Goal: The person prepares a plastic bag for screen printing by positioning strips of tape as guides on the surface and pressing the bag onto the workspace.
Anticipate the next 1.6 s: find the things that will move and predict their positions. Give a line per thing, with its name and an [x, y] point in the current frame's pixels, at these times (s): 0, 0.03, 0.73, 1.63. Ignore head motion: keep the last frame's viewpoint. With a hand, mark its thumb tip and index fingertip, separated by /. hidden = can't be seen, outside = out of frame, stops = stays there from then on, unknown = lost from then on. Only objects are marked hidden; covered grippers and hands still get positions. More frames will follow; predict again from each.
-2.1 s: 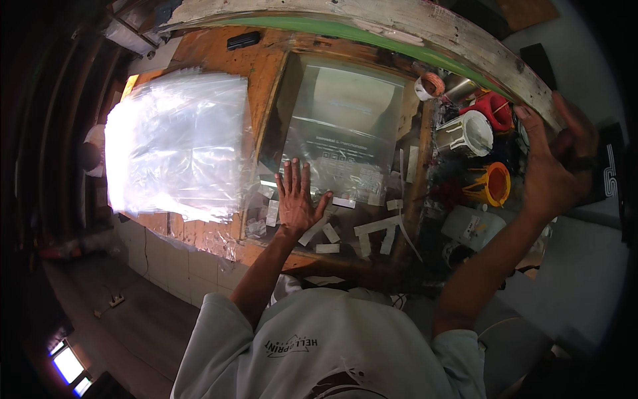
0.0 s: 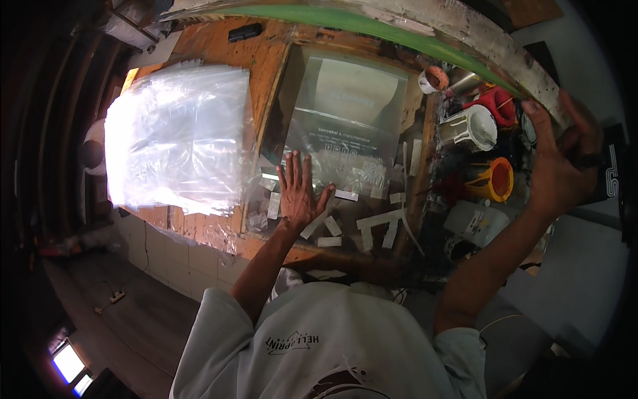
wooden screen printing frame with green mesh: [419, 30] [418, 29] [476, 69] [497, 83]
long white paper strip: [405, 198] [405, 198] [405, 198] [445, 207]
black pen: [586, 161] [586, 160] [587, 134] hidden
right hand: [531, 100]/[559, 90] [530, 100]/[559, 90] [529, 92]/[558, 84] [425, 237]/[436, 234]

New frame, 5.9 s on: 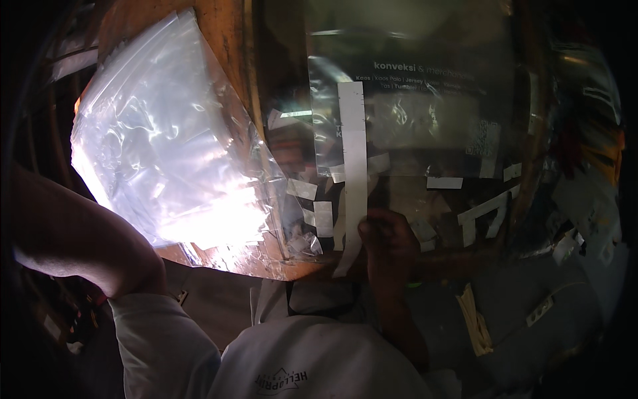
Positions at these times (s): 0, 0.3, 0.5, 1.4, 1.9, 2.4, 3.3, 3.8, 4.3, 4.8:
right hand: [363, 223]/[369, 208] [361, 225]/[368, 211] [360, 224]/[367, 212] [358, 225]/[366, 212] [500, 245]/[519, 231] [516, 268]/[518, 261] [370, 192]/[384, 184] [369, 189]/[380, 182] [370, 189]/[380, 182] [449, 209]/[435, 217]

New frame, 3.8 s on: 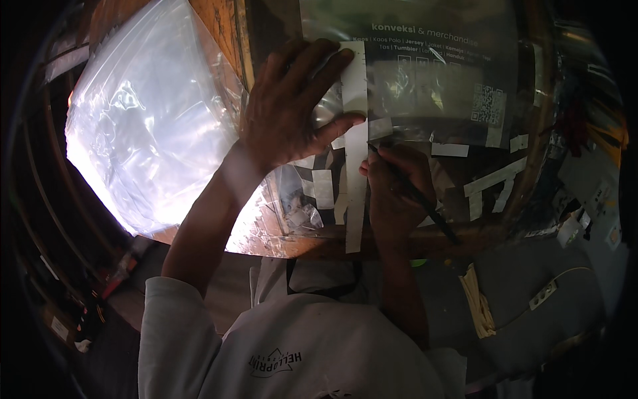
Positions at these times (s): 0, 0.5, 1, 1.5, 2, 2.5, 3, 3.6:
long white paper strip: [356, 147] [356, 147] [356, 147] [358, 145] [357, 138] [443, 156] [463, 145] [457, 139]
left hand: [360, 119]/[351, 54] [360, 117]/[351, 53] [360, 117]/[351, 54] [363, 118]/[352, 56] [359, 126]/[342, 52] [357, 124]/[337, 49] [350, 122]/[333, 48] [351, 127]/[330, 50]
right hand: [371, 159]/[383, 150] [372, 159]/[383, 151] [455, 181]/[440, 190] [395, 225]/[420, 204] [356, 203]/[368, 191] [445, 222]/[464, 221] [447, 193]/[470, 183] [443, 189]/[465, 175]

